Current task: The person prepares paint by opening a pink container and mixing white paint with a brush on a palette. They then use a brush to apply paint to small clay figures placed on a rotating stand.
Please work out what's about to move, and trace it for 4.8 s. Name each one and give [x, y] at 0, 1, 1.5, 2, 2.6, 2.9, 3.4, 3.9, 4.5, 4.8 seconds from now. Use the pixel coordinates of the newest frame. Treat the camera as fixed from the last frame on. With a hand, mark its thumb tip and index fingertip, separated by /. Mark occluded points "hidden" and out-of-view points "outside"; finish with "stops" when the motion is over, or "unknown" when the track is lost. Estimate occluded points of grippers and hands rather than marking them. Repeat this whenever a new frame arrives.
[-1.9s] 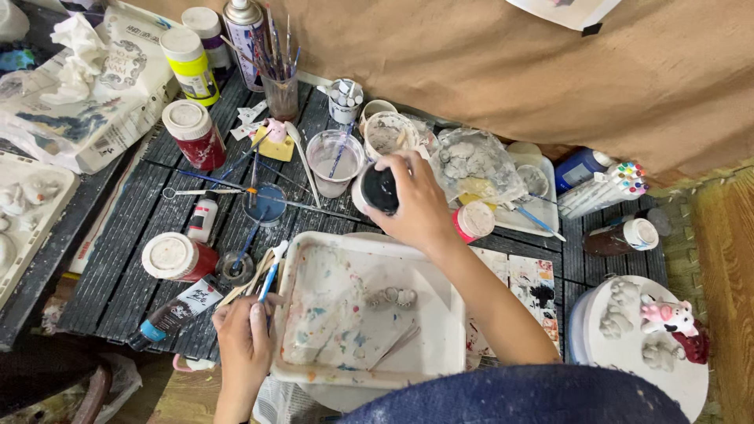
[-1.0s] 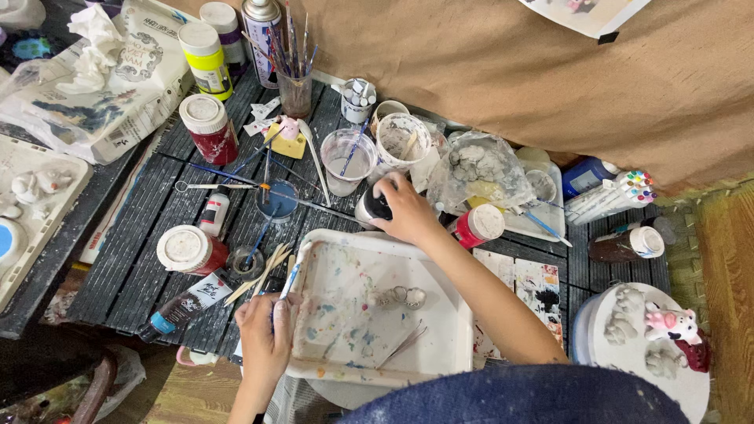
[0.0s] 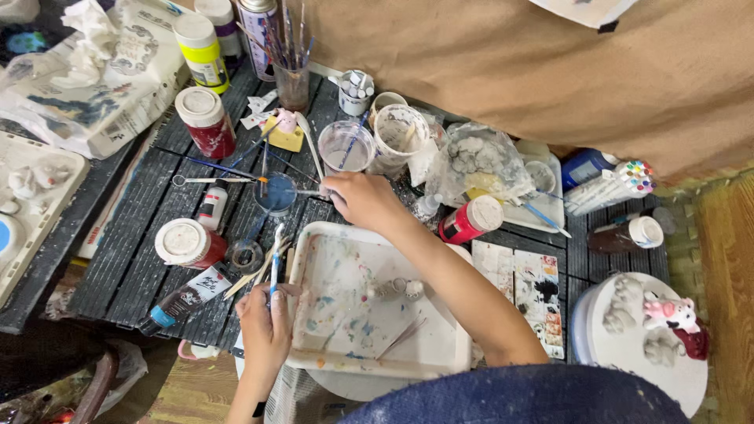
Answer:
blue-handled sculpting tool: [276, 261] [417, 348] [490, 380] [489, 376] [495, 377] [498, 380] [506, 383] [508, 385] [494, 378] [495, 378]
thin gray paintbrush: [330, 196] [580, 412] outside outside outside outside outside outside [589, 390] [592, 389]
left hand: [278, 293]/[288, 292] [407, 382]/[408, 381] [480, 410]/[480, 401] [478, 405]/[477, 404] [481, 403]/[481, 411] [483, 406]/[484, 411] [492, 410]/[493, 413] [492, 409]/[495, 414] [478, 403]/[480, 408] [481, 403]/[479, 408]
right hand: [335, 197]/[329, 192] outside/[573, 412] outside outside outside outside outside [557, 421]/[559, 422] [583, 385]/[578, 385] [584, 381]/[578, 382]

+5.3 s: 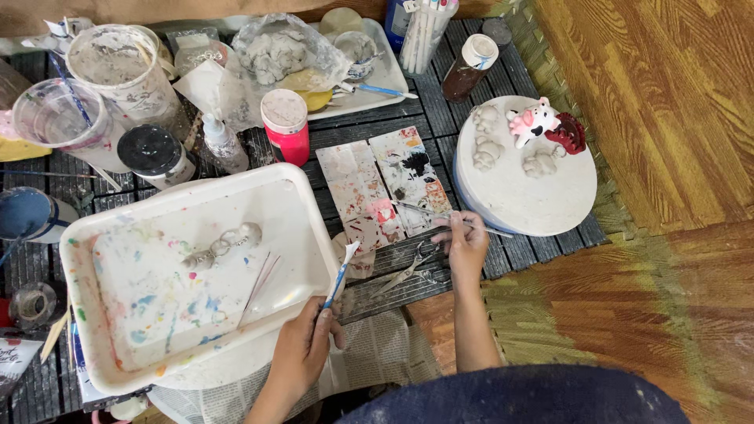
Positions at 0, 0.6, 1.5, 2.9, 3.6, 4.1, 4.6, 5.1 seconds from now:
blue-handled sculpting tool: [338, 279] [340, 280] [340, 282] [342, 280] [332, 281] [328, 274] [318, 274] [319, 276]
thin gray paintbrush: [452, 219] [447, 207] [483, 260] [431, 301] [444, 288] [423, 292] [443, 230] [441, 204]
left hand: [328, 309]/[336, 311] [328, 311]/[336, 312] [333, 316]/[334, 309] [330, 315]/[323, 295] [322, 313]/[314, 316] [315, 307]/[328, 310] [304, 305]/[322, 317] [305, 309]/[322, 320]
right hand: [455, 213]/[452, 218] [438, 199]/[439, 202] [464, 243]/[465, 248] [432, 301]/[438, 301] [442, 290]/[454, 287] [428, 295]/[436, 293] [448, 234]/[450, 235] [435, 201]/[437, 201]

